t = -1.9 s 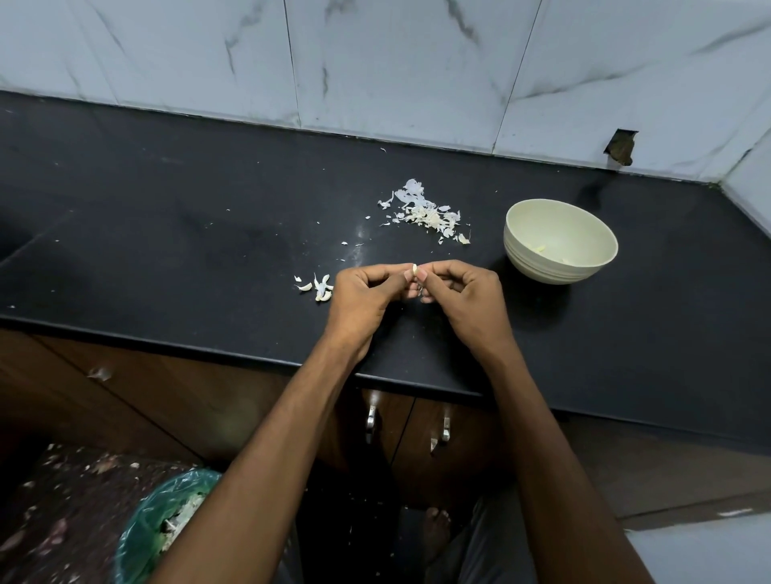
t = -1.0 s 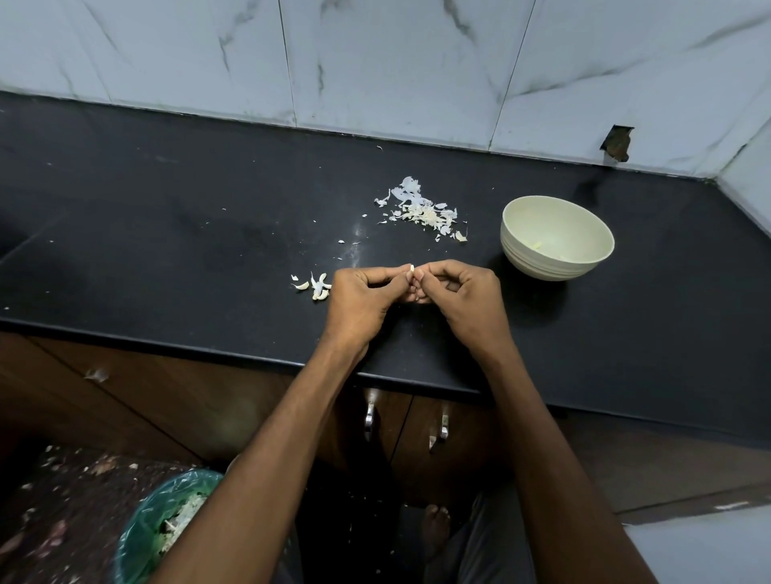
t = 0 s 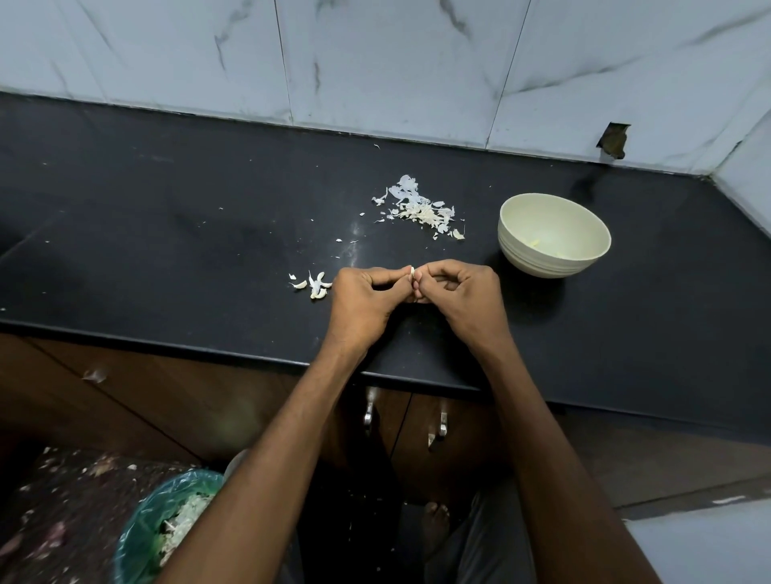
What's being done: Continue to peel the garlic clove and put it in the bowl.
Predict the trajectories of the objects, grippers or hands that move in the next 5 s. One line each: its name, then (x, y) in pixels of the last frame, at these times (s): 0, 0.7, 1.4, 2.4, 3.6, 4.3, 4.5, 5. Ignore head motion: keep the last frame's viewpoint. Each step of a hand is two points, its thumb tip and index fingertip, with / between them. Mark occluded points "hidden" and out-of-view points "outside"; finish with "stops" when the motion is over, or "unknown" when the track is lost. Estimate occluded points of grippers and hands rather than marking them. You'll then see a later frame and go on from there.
left hand: (411, 281)/(411, 272) (411, 273)/(413, 273) (398, 269)/(406, 266) (405, 270)/(409, 265) (409, 272)/(389, 239) (406, 271)/(396, 256) (405, 274)/(407, 269) (401, 274)/(406, 273)

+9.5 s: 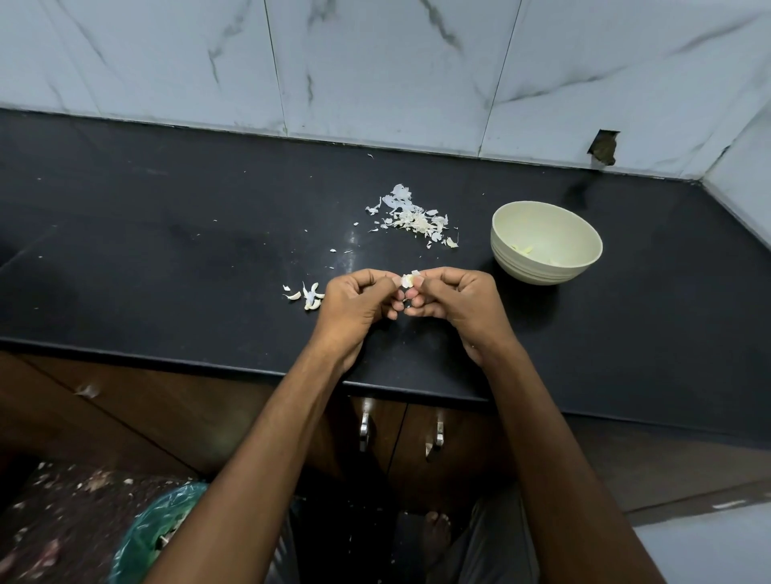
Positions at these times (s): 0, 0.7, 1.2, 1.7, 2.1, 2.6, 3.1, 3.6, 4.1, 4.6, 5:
small garlic clove: (407, 281) (402, 281) (404, 282) (404, 287) (417, 280) (529, 232) hidden hidden hidden hidden hidden
piece of garlic skin: hidden hidden hidden hidden (402, 274) (405, 263) (418, 254) (397, 238) (370, 236) stops
left hand: (397, 283)/(402, 287) (397, 283)/(401, 283) (402, 287)/(404, 289) (401, 289)/(401, 294) (391, 284)/(395, 286) (391, 282)/(394, 285) (393, 283)/(396, 287) (394, 273)/(404, 257) (368, 267)/(385, 239) (321, 237)/(324, 223) (277, 272)/(279, 256)
right hand: (417, 282)/(410, 284) (410, 283)/(405, 285) (406, 286)/(403, 278) (405, 288)/(393, 284) (420, 279)/(404, 282) (532, 238)/(524, 232) (565, 204)/(563, 193) (439, 255)/(422, 256) (437, 266)/(410, 233) (424, 228)/(415, 251) (402, 208)/(392, 211)

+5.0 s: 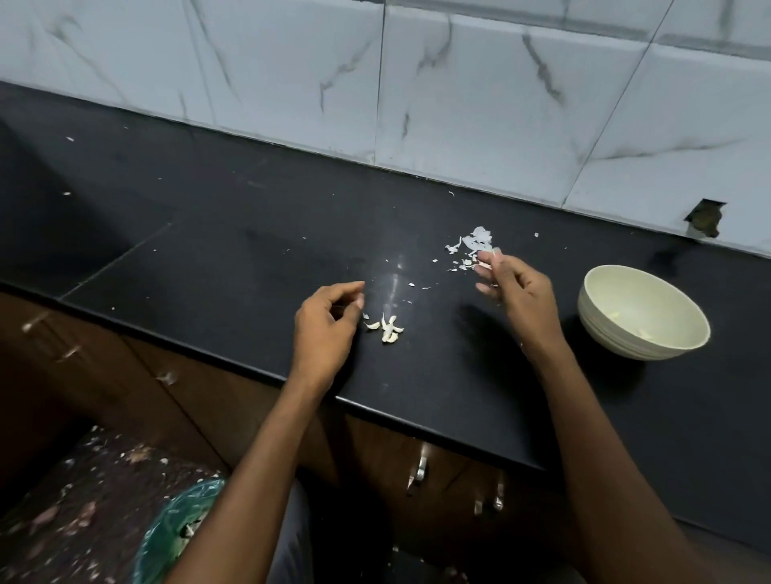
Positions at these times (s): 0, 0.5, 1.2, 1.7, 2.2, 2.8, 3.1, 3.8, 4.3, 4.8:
slender garlic clove: hidden hidden (362, 306) (435, 306) (494, 324) (501, 325) (501, 324) (499, 330) (501, 322) (500, 321)
left hand: (360, 299)/(364, 284) (371, 325)/(373, 324) (371, 310)/(365, 299) (436, 308)/(431, 297) (476, 328)/(492, 322) (494, 328)/(498, 324) (495, 331)/(500, 326) (501, 334)/(497, 339) (486, 325)/(494, 325) (490, 328)/(495, 322)
right hand: (493, 257)/(479, 257) (375, 353)/(375, 323) (419, 301)/(417, 301) (456, 324)/(446, 324) (504, 324)/(497, 316) (511, 327)/(508, 320) (509, 327)/(505, 321) (504, 332)/(500, 332) (509, 327)/(499, 319) (510, 325)/(498, 319)

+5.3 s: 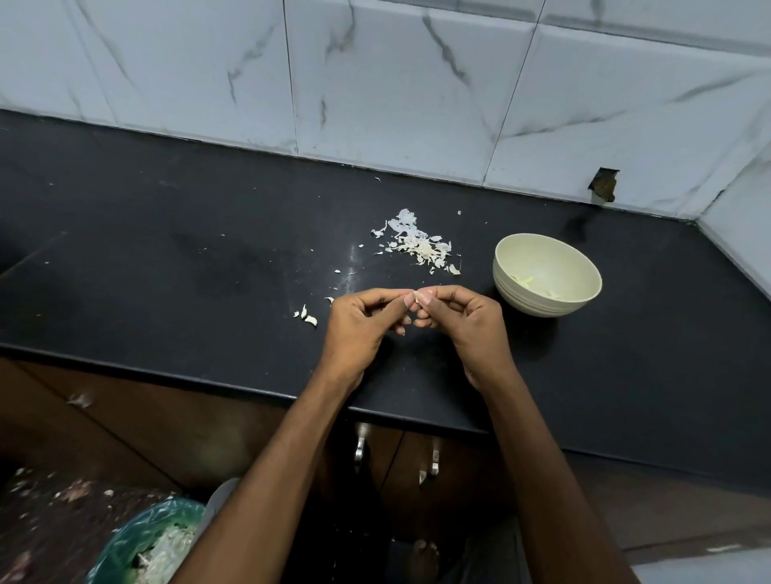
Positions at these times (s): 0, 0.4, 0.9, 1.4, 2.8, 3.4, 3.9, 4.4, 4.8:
right hand: (424, 300)/(419, 297) (423, 302)/(420, 297) (423, 303)/(420, 297) (420, 303)/(416, 296) (421, 303)/(421, 293) (423, 300)/(412, 298) (426, 312)/(413, 317) (425, 307)/(414, 311) (425, 308)/(416, 309)

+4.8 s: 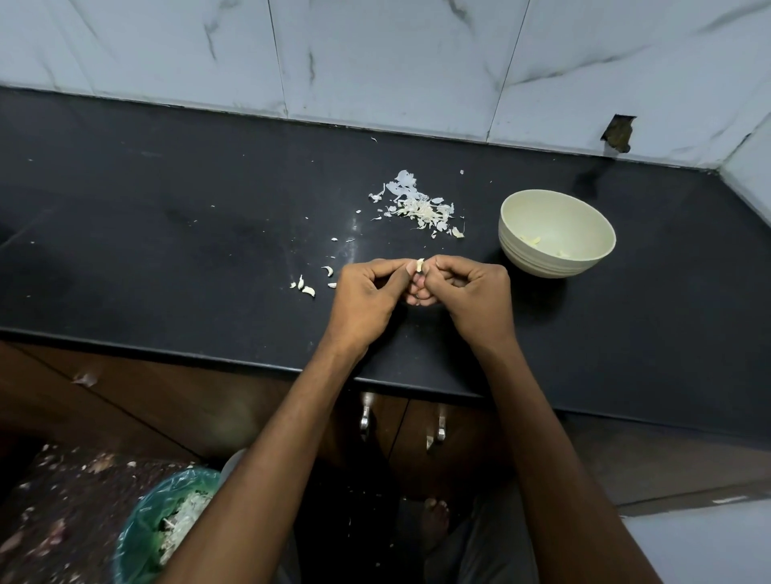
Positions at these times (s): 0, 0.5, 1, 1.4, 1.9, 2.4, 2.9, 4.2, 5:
slender garlic clove: (419, 265) (420, 262) (417, 268) (412, 263) (407, 261) (413, 270) (412, 272) (392, 265) (404, 271)
left hand: (408, 268)/(416, 263) (413, 269)/(412, 259) (411, 275)/(411, 264) (407, 272)/(410, 265) (402, 272)/(404, 263) (410, 277)/(415, 265) (409, 276)/(416, 262) (391, 260)/(391, 259) (395, 273)/(364, 228)
right hand: (427, 274)/(417, 276) (422, 267)/(424, 286) (420, 271)/(417, 281) (437, 270)/(428, 268) (424, 268)/(425, 261) (421, 271)/(416, 269) (418, 274)/(416, 275) (417, 274)/(416, 277) (413, 273)/(412, 269)

